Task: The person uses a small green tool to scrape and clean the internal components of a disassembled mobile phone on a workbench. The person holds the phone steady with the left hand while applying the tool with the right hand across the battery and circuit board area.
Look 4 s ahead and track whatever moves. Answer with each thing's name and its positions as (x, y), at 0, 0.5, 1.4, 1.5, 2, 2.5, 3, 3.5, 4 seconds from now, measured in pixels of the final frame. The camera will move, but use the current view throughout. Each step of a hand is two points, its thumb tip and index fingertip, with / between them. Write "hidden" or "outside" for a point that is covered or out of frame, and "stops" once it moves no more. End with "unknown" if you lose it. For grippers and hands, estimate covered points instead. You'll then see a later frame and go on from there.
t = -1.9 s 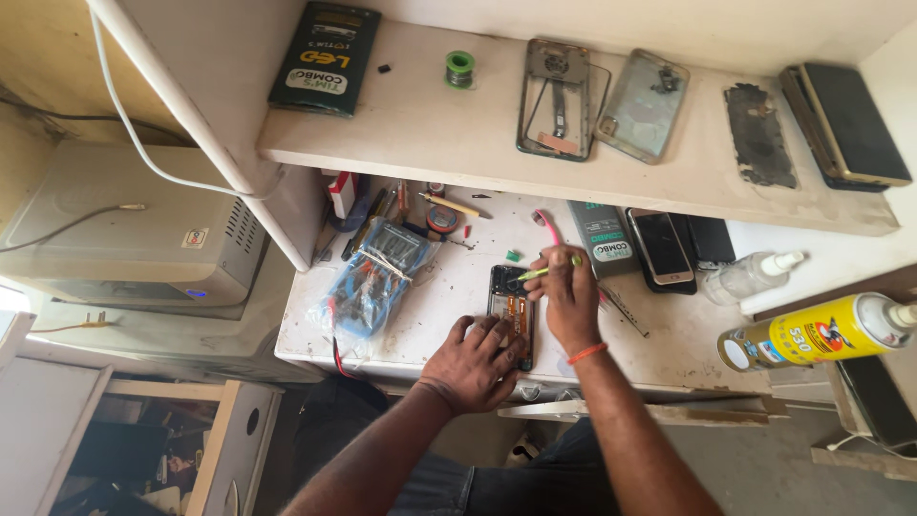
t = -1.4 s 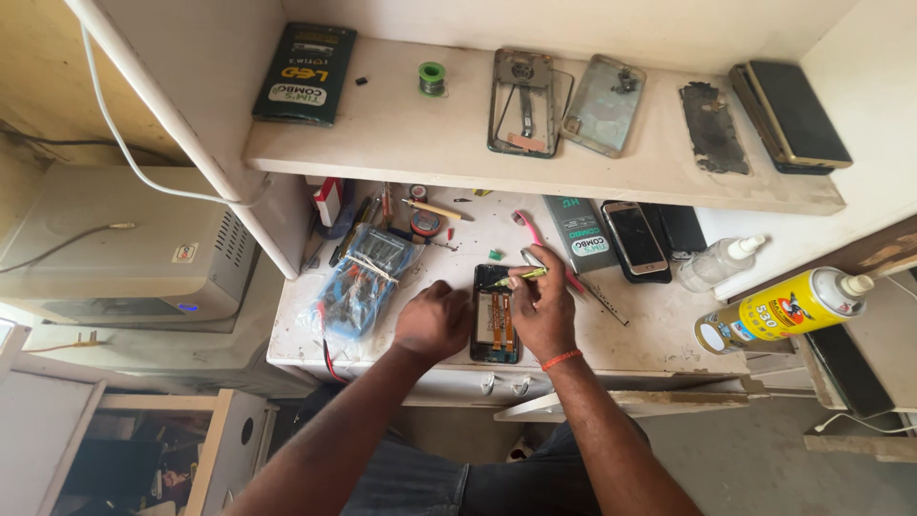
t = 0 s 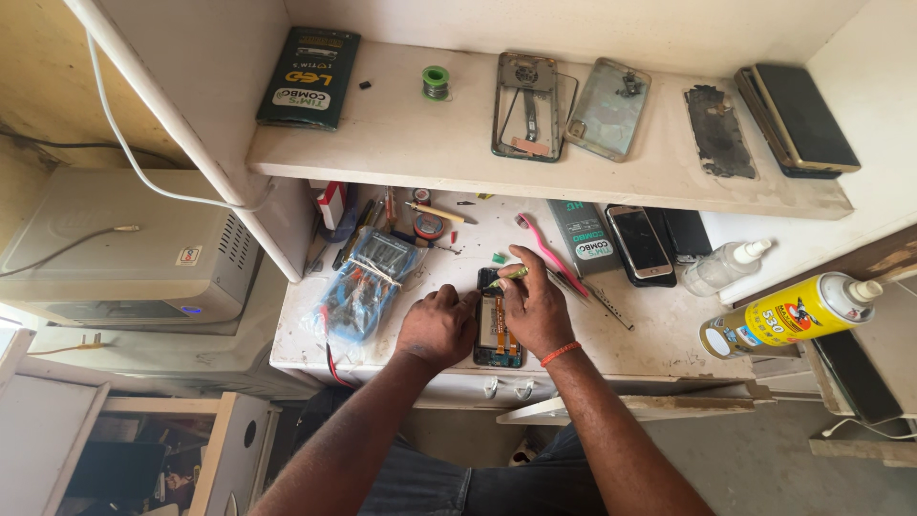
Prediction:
small green screwdriver: (512, 275) (510, 274) (508, 272) (507, 272) (505, 272) (499, 270) stops
right hand: (503, 283)/(514, 249) (502, 284)/(512, 249) (502, 282)/(509, 248) (501, 283)/(505, 250) (499, 282)/(501, 249) (495, 280)/(495, 249) (488, 277)/(484, 249) (484, 265)/(497, 259) (490, 264)/(492, 254)

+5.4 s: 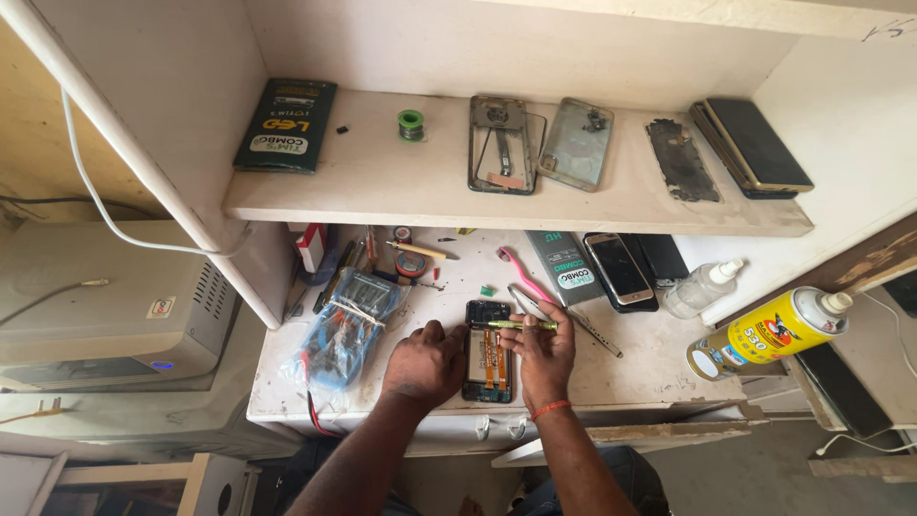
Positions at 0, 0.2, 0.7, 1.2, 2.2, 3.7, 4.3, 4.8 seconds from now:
small green screwdriver: (517, 324) (512, 317) (499, 311) (494, 305) (488, 302) stops
right hand: (527, 320)/(536, 305) (516, 308)/(527, 293) (501, 304)/(507, 285) (496, 300)/(499, 279) (489, 300)/(491, 279) (477, 303)/(475, 275) (470, 301)/(485, 285) (475, 305)/(481, 287)

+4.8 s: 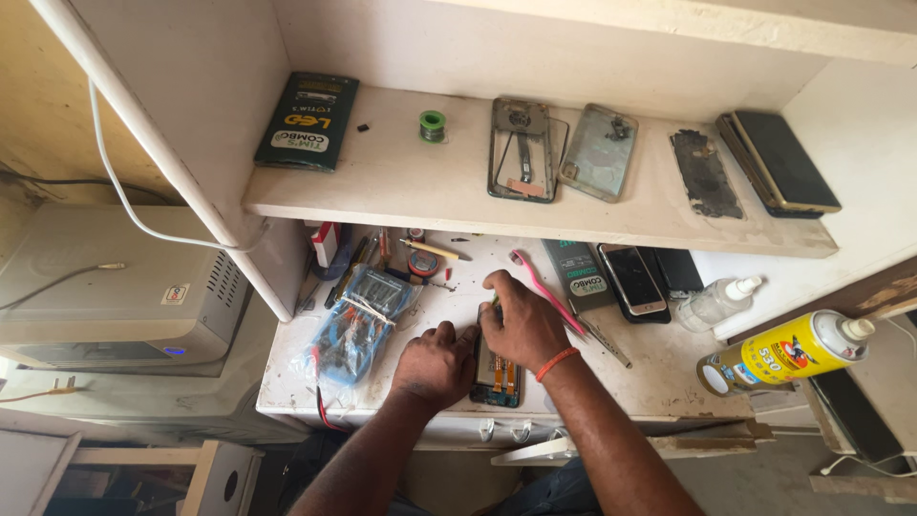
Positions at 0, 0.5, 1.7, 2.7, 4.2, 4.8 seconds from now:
small green screwdriver: (494, 301) (487, 300) (492, 301) hidden (534, 308) (534, 309)
left hand: (468, 359)/(472, 328) (466, 358)/(470, 327) (468, 358)/(472, 331) (421, 332)/(417, 306) (460, 331)/(440, 330) (458, 331)/(440, 329)
right hand: (484, 305)/(491, 287) (477, 308)/(484, 289) (494, 310)/(492, 289) (463, 339)/(451, 328) (527, 313)/(528, 307) (520, 313)/(524, 310)

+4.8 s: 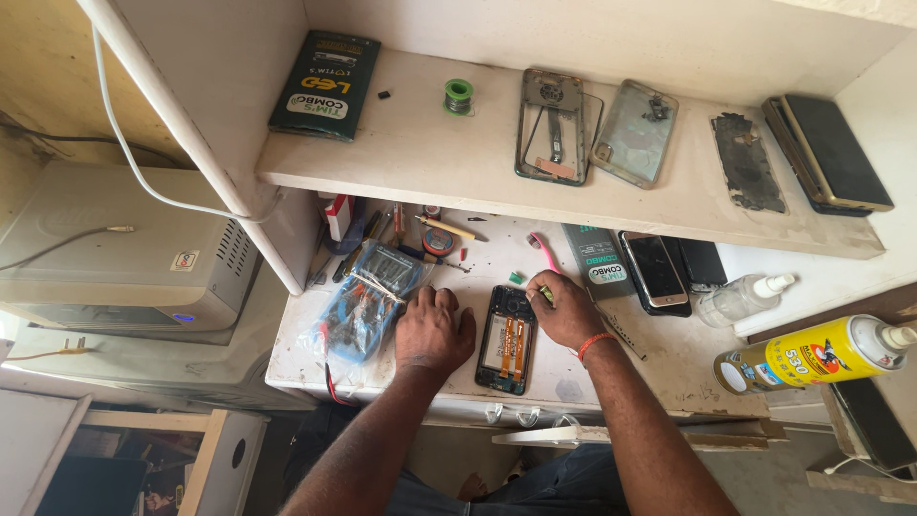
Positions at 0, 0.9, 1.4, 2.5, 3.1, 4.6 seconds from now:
left hand: (467, 311)/(449, 308) (466, 311)/(447, 308) (466, 310)/(446, 307) (466, 311)/(446, 306) (465, 310)/(446, 308) (487, 320)/(445, 307)
right hand: (531, 296)/(535, 293) (531, 299)/(533, 297) (524, 297)/(529, 295) (520, 294)/(528, 292) (527, 298)/(527, 295) (565, 271)/(570, 264)

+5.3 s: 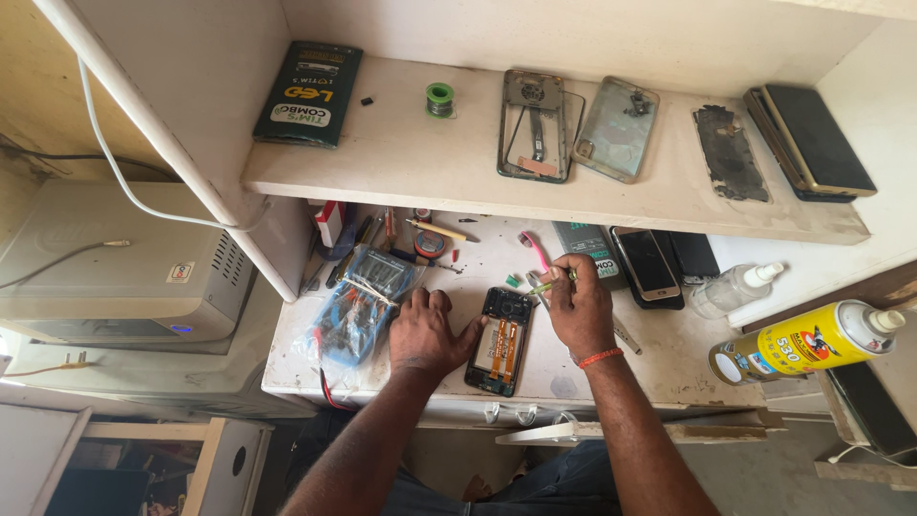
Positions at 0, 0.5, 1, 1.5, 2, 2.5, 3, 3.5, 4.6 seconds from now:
small green screwdriver: (549, 284) (546, 285) (546, 285) (546, 285) (531, 285) (524, 279) stops
right hand: (553, 271)/(557, 265) (553, 272)/(556, 265) (554, 273)/(557, 265) (551, 273)/(555, 265) (524, 286)/(527, 258) (528, 285)/(521, 257) (528, 283)/(522, 254) (531, 283)/(529, 250) (521, 277)/(537, 257)

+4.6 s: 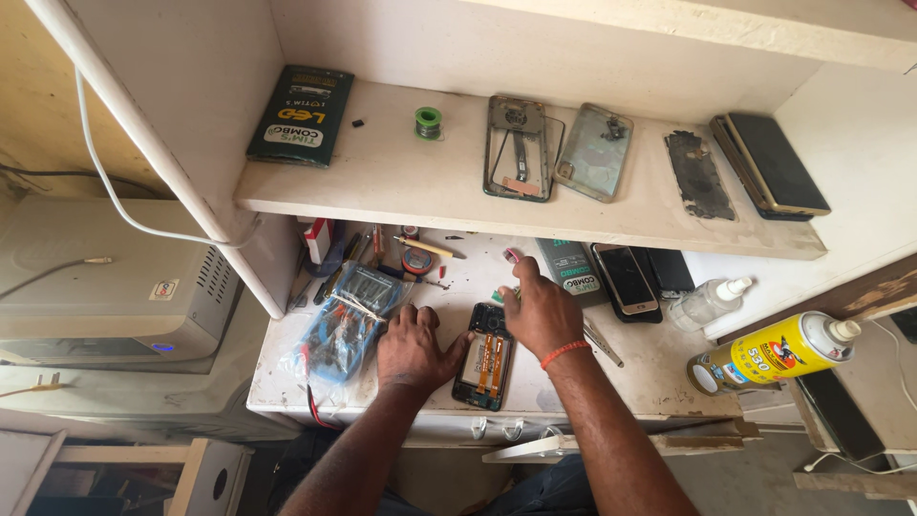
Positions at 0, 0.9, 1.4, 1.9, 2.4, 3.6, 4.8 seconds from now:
small green screwdriver: (514, 292) (524, 294) (518, 305) (503, 301) (501, 301) (488, 292) (440, 319)
opened phone with orange flex cables: (484, 355) (487, 359) (487, 357) (489, 349) (493, 358) (494, 365) (496, 377)
left hand: (472, 336)/(430, 325) (476, 341)/(435, 330) (473, 339)/(430, 324) (471, 343)/(430, 309) (476, 351)/(451, 318) (476, 357)/(452, 320) (414, 362)/(413, 351)
right hand: (507, 294)/(522, 274) (510, 294)/(524, 275) (518, 296)/(521, 280) (512, 307)/(514, 296) (505, 297)/(498, 283) (492, 298)/(497, 287) (432, 323)/(439, 320)

